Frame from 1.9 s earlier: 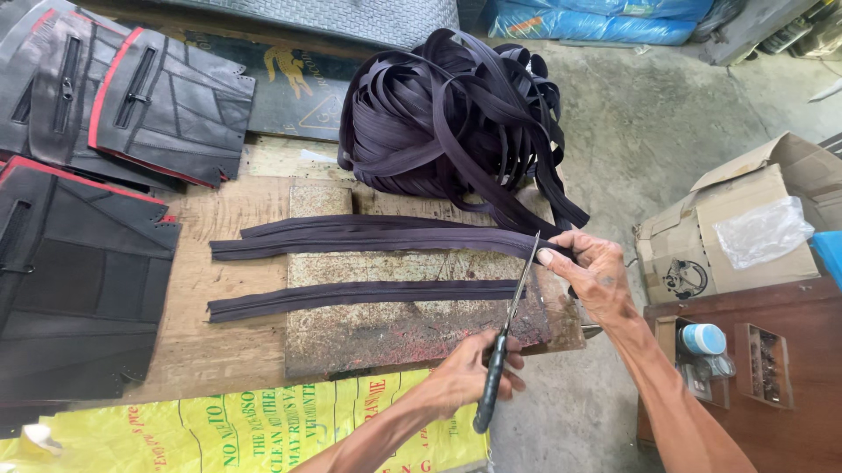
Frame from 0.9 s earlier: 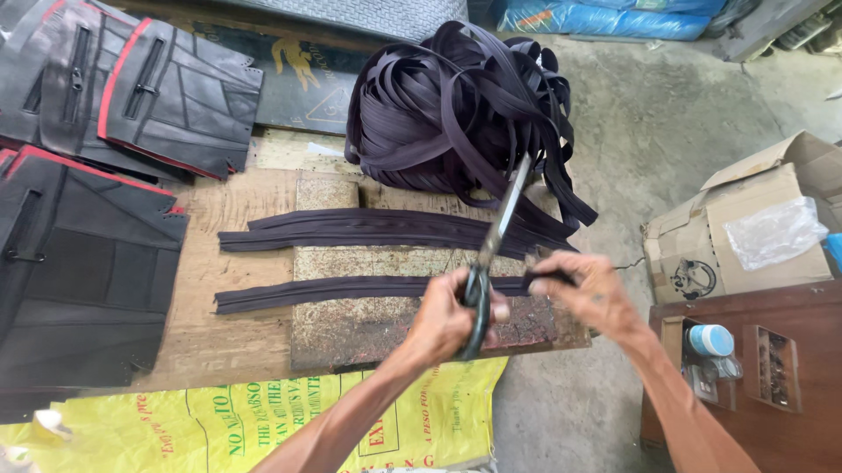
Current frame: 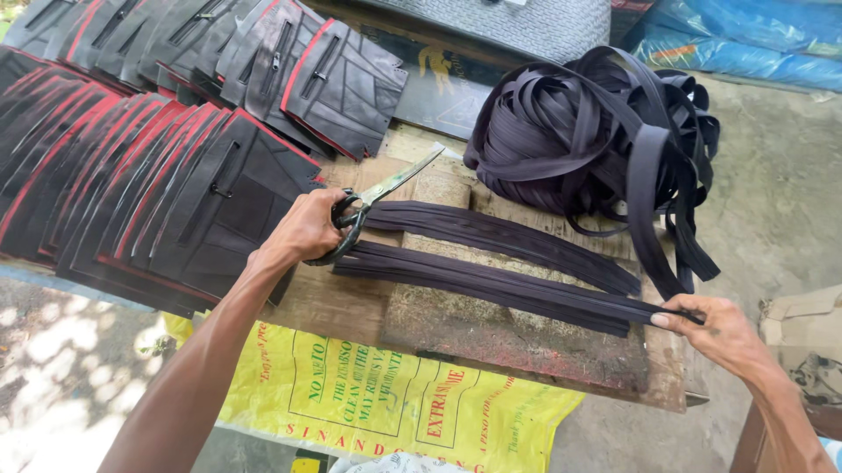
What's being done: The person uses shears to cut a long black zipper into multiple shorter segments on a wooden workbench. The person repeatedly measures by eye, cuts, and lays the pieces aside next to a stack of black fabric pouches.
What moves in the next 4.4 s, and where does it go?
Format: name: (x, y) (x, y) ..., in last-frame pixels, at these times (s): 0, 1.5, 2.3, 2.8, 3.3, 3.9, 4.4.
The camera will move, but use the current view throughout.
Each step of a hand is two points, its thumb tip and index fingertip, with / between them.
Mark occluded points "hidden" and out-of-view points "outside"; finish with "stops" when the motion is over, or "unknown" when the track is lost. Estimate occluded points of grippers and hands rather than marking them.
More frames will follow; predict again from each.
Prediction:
large metal shears with black handles: (364, 202) (353, 212) (347, 196) (474, 274) (593, 358) (601, 339) (598, 342)
left hand: (351, 225)/(343, 213) (337, 235)/(333, 223) (340, 212)/(333, 200) (479, 337)/(494, 299) (582, 422)/(600, 378) (595, 396)/(610, 355) (602, 387)/(607, 360)
right hand: (655, 319)/(662, 320) (644, 317)/(650, 312) (642, 311)/(645, 307) (658, 286)/(659, 278) (667, 285)/(665, 276) (658, 290)/(658, 278) (664, 283)/(663, 273)

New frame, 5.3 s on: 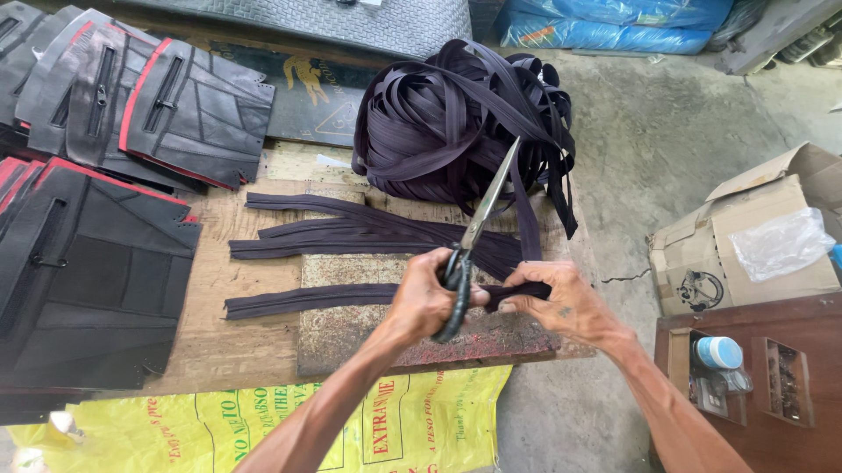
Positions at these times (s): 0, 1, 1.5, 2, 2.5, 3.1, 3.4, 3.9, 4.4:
large metal shears with black handles: (466, 250) (208, 229) (234, 244) (235, 256) (236, 250) (187, 190) (330, 323) (500, 326) (504, 317)
left hand: (482, 292)/(466, 277) (224, 274)/(200, 262) (215, 277)/(211, 268) (212, 281)/(212, 273) (233, 279)/(215, 273) (211, 228)/(194, 219) (347, 321)/(366, 287) (500, 388)/(513, 341) (509, 372)/(516, 334)
right hand: (508, 307)/(508, 290) (514, 286)/(500, 255) (535, 274)/(540, 276) (537, 274)/(539, 265) (543, 286)/(547, 277) (540, 269)/(543, 264) (536, 249)/(535, 244) (540, 253)/(538, 244) (541, 254)/(537, 244)

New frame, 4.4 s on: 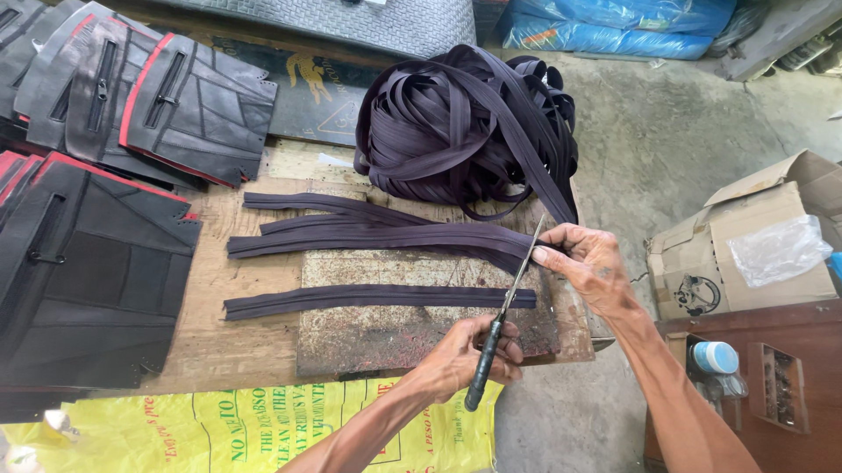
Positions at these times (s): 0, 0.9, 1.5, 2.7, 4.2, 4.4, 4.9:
large metal shears with black handles: (501, 317) (477, 235) (244, 210) (236, 243) (497, 321) (498, 321) (464, 340)
left hand: (505, 372)/(513, 334) (500, 279)/(484, 262) (269, 255)/(254, 245) (221, 270)/(217, 264) (497, 382)/(510, 339) (504, 378)/(512, 338) (464, 381)/(469, 370)
right hand: (539, 255)/(535, 244) (507, 298)/(513, 265) (558, 276)/(559, 275) (542, 283)/(545, 275) (534, 261)/(531, 252) (535, 262)/(531, 252) (631, 199)/(638, 194)

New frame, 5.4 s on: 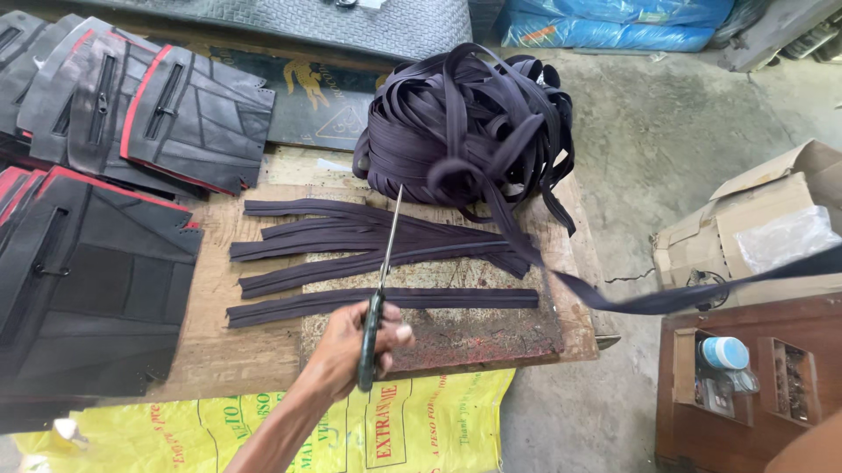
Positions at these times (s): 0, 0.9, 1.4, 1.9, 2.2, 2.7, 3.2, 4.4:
large metal shears with black handles: (380, 292) (277, 187) (215, 236) (233, 248) (233, 250) (230, 251) (231, 250) (510, 344)
left hand: (406, 328)/(400, 315) (309, 240)/(291, 225) (218, 272)/(200, 269) (221, 277)/(209, 280) (226, 283)/(211, 282) (223, 280)/(214, 274) (224, 281)/(215, 275) (509, 404)/(520, 359)

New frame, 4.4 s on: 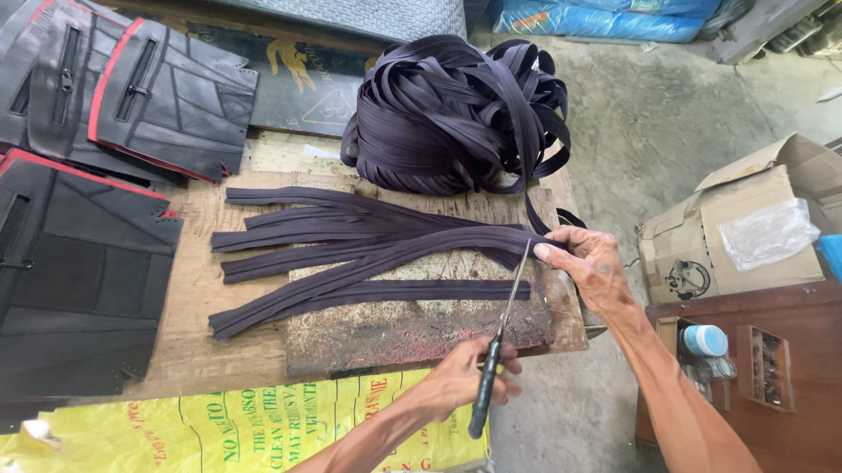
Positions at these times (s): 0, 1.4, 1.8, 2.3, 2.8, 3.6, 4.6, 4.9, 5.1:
large metal shears with black handles: (499, 338) (226, 271) (219, 282) (196, 202) (252, 248) (227, 193) (286, 263) (269, 231) (266, 266)
black zipper segment: (379, 290) (379, 290) (379, 290) (383, 278) (386, 277) (367, 287) (368, 307) (357, 308) (363, 305)
black zipper segment: (366, 248) (366, 248) (366, 248) (366, 248) (366, 248) (364, 242) (355, 231) stops
black zipper segment: (368, 265) (370, 272) (370, 269) (371, 264) (373, 264) (361, 259) (328, 264) stops
left hand: (497, 398)/(508, 352) (239, 318)/(227, 299) (211, 323)/(201, 309) (193, 241)/(175, 226) (237, 279)/(231, 263) (209, 229)/(201, 214) (277, 298)/(256, 280) (244, 259)/(240, 244) (255, 297)/(244, 291)
right hand: (543, 252)/(542, 242) (509, 284)/(509, 271) (500, 285)/(502, 275) (492, 286)/(495, 277) (495, 310)/(494, 304) (488, 329)/(467, 312) (479, 330)/(474, 322) (478, 335)/(472, 328) (488, 327)/(485, 321)

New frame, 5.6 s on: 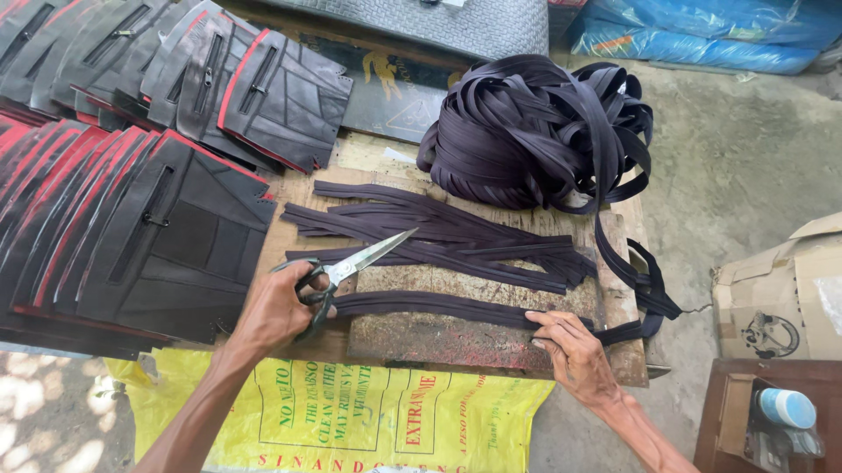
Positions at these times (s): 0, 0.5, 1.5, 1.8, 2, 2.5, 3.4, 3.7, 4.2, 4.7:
large metal shears with black handles: (335, 273) (310, 261) (305, 240) (467, 247) (505, 254) (401, 212) (299, 235) (300, 240) (301, 240) (297, 230)
left hand: (320, 301)/(316, 284) (297, 289)/(290, 274) (315, 271)/(299, 264) (474, 289)/(454, 274) (500, 294)/(487, 278) (406, 249)/(390, 244) (278, 258)/(276, 249) (273, 262)/(274, 250) (288, 261)/(277, 254) (287, 239)/(277, 230)
right hand: (544, 342)/(540, 335) (541, 344)/(537, 338) (549, 312)/(547, 303) (511, 300)/(523, 269) (513, 309)/(522, 293) (647, 294)/(647, 293) (587, 299)/(586, 292) (585, 301)/(585, 295) (592, 314)/(594, 308) (596, 304)/(599, 300)

